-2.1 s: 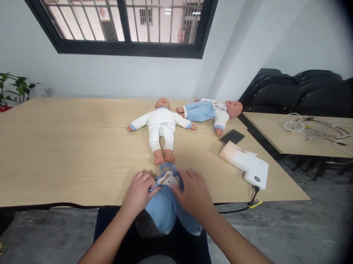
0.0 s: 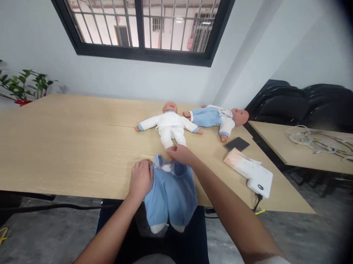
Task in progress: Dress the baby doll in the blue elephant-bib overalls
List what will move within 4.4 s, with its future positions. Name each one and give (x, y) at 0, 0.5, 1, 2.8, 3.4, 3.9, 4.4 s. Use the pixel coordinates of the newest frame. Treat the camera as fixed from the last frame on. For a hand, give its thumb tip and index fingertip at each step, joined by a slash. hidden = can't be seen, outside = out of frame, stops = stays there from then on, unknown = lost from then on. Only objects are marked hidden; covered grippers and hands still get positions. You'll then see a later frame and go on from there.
blue elephant-bib overalls: (170, 189) (170, 190) (170, 192) (162, 185) (159, 184) (155, 173) (159, 165)
left hand: (151, 167)/(152, 165) (156, 167)/(157, 168) (156, 165)/(157, 166) (149, 158)/(151, 154) (151, 152)/(152, 149) (150, 142)/(150, 139) (152, 138)/(154, 137)
right hand: (167, 150)/(172, 153) (157, 154)/(162, 160) (164, 168)/(166, 169) (154, 154)/(161, 160) (160, 160)/(163, 163) (163, 147)/(159, 144) (164, 143)/(162, 141)

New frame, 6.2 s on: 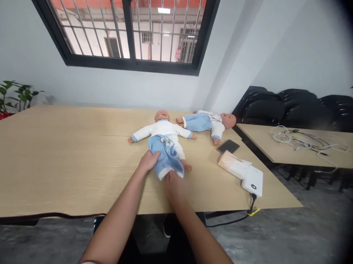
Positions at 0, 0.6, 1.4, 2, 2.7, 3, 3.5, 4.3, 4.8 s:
blue elephant-bib overalls: (165, 155) (165, 154) (164, 151) (165, 155) (161, 162) (164, 164) (165, 166) (165, 167) (168, 169)
left hand: (159, 151)/(156, 153) (156, 149)/(157, 153) (159, 150)/(161, 153) (151, 148)/(152, 150) (151, 166)/(149, 152) (165, 168)/(174, 164) (176, 163)/(175, 167) (165, 163)/(169, 156) (170, 158)/(171, 159)
right hand: (169, 174)/(169, 174) (157, 174)/(164, 166) (162, 170)/(163, 168) (163, 181)/(157, 173) unknown

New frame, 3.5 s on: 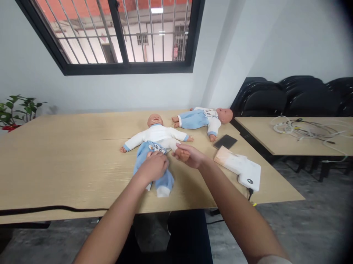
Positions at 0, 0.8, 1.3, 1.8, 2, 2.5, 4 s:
blue elephant-bib overalls: (158, 165) (159, 166) (160, 168) (160, 170) (160, 170) (159, 172) (169, 177)
left hand: (168, 162)/(168, 166) (159, 162)/(162, 155) (161, 157)/(163, 158) (159, 172)/(158, 173) (156, 171)/(157, 171) (151, 181)/(154, 183) (169, 176)/(169, 176)

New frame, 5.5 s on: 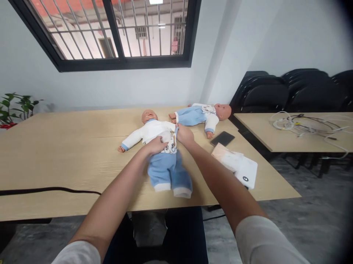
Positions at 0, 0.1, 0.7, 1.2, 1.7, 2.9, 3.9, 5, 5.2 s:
blue elephant-bib overalls: (168, 164) (169, 161) (169, 160) (162, 155) (161, 152) (161, 156) (158, 153) (159, 167) (157, 168)
baby doll in white outfit: (157, 133) (157, 133) (156, 132) (155, 131) (154, 129) (154, 130) (154, 128) (153, 139) (154, 140)
left hand: (171, 141)/(165, 140) (168, 136)/(166, 144) (160, 138)/(160, 141) (160, 139)/(158, 137) (158, 134)/(159, 134) (148, 136)/(151, 135) (146, 137)/(147, 135) (166, 165)/(166, 161) (176, 171)/(173, 160)
right hand: (175, 127)/(174, 130) (171, 129)/(171, 132) (176, 150)/(176, 151) (170, 143)/(170, 144) (181, 183)/(179, 185) (185, 148)/(183, 157) (168, 136)/(166, 133) (170, 150)/(169, 149) (169, 152)/(169, 151)

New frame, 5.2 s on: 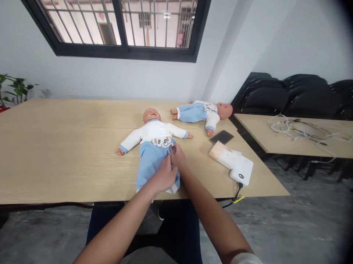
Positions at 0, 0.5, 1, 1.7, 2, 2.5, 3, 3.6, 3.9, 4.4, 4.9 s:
blue elephant-bib overalls: (157, 161) (162, 163) (161, 159) (160, 160) (158, 160) (157, 164) (159, 165) (159, 161) (159, 162) (161, 166) (160, 170)
left hand: (176, 165)/(173, 154) (166, 156)/(167, 143) (155, 154)/(159, 146) (157, 168)/(154, 165) (153, 187)/(154, 168) (145, 182)/(144, 167) (148, 185)/(149, 177) (144, 187)/(145, 180) (143, 187)/(145, 182) (157, 182)/(154, 174) (157, 182)/(153, 177)
right hand: (170, 147)/(170, 146) (172, 197)/(167, 192) (175, 177)/(171, 175) (177, 182)/(171, 180) (173, 183)/(166, 178) (174, 188)/(173, 195) (155, 192)/(158, 179) (158, 179)/(157, 174) (160, 170)/(159, 160) (169, 154)/(168, 154) (168, 158)/(165, 159)

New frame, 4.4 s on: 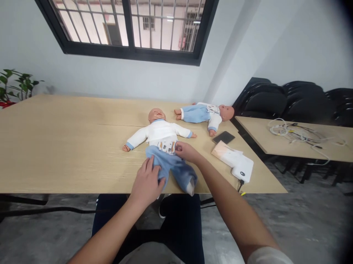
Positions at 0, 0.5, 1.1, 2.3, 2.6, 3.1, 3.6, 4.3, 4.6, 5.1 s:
blue elephant-bib overalls: (167, 163) (166, 166) (170, 163) (166, 153) (165, 150) stops
left hand: (164, 177)/(161, 170) (164, 177)/(159, 173) (156, 178)/(157, 176) (152, 139)/(153, 138) (153, 137)/(152, 138) (183, 173)/(179, 172) (173, 162)/(172, 165) (172, 166)/(174, 169) (173, 163)/(173, 167) (178, 169)/(176, 168)
right hand: (175, 151)/(173, 152) (173, 156)/(170, 157) (180, 146)/(174, 144) (174, 140)/(172, 137) (173, 139)/(171, 137) (189, 169)/(184, 168) (181, 173)/(178, 172) (178, 170)/(179, 172) (179, 168)/(180, 173) (182, 162)/(182, 165)

